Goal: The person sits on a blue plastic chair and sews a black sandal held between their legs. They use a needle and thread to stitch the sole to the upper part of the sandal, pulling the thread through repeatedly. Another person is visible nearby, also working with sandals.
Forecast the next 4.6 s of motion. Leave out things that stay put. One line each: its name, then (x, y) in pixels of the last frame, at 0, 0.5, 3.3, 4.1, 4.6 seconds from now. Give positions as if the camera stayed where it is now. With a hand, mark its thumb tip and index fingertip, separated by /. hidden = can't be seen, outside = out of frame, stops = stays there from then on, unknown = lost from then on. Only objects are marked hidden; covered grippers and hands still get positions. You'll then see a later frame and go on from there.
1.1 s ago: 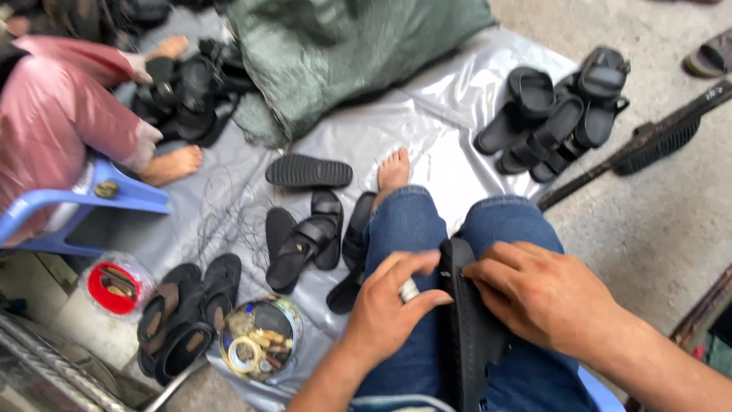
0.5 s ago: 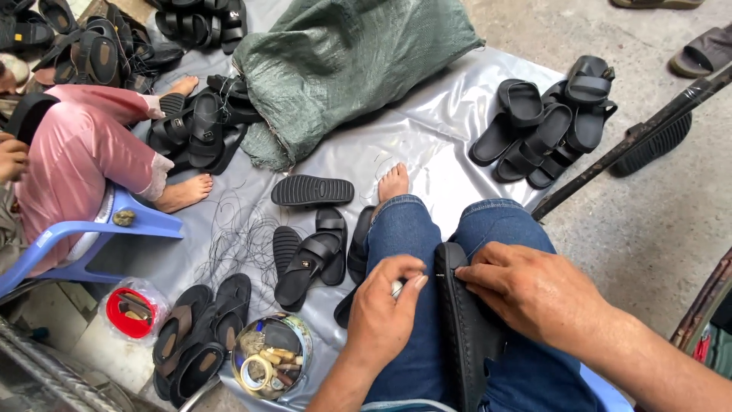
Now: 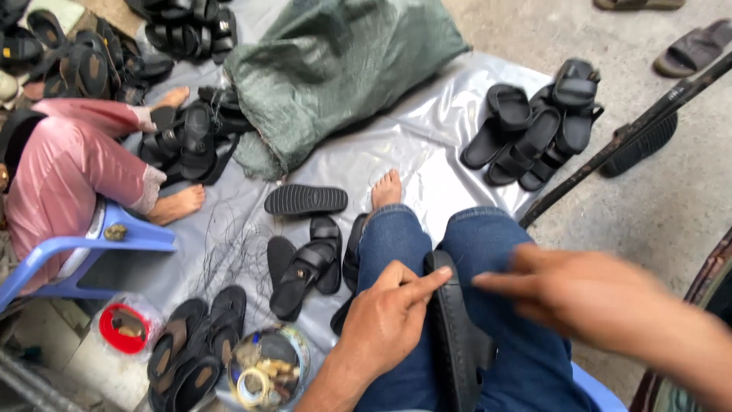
black sandal with ribbed sole: (460, 334) (465, 344) (456, 295) (489, 352) (483, 349)
left hand: (426, 302)/(450, 271) (460, 296)/(464, 289) (444, 284)/(449, 279) (450, 290)/(444, 304) (379, 245)/(402, 245)
right hand: (517, 309)/(473, 277) (510, 327)/(490, 287) unknown

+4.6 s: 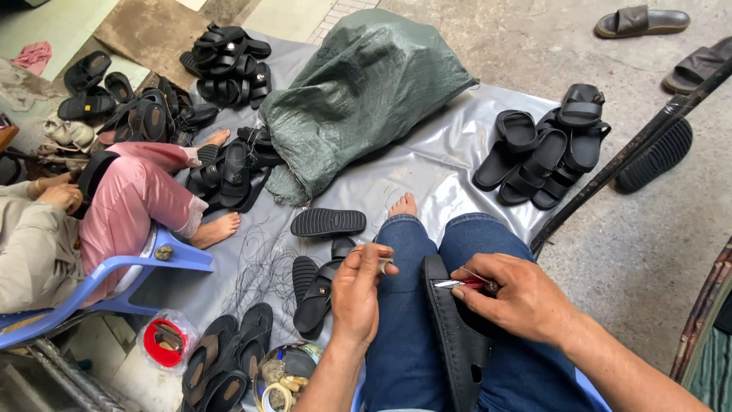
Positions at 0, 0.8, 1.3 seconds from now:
black sandal with ribbed sole: (456, 338) (474, 340) (480, 351)
red thread snips: (467, 284) (531, 284) (498, 289)
left hand: (364, 246)/(386, 248) (475, 284)/(480, 269) (464, 287)/(471, 271)
right hand: (458, 291)/(457, 280) (524, 297)/(521, 279) (495, 297)/(500, 289)

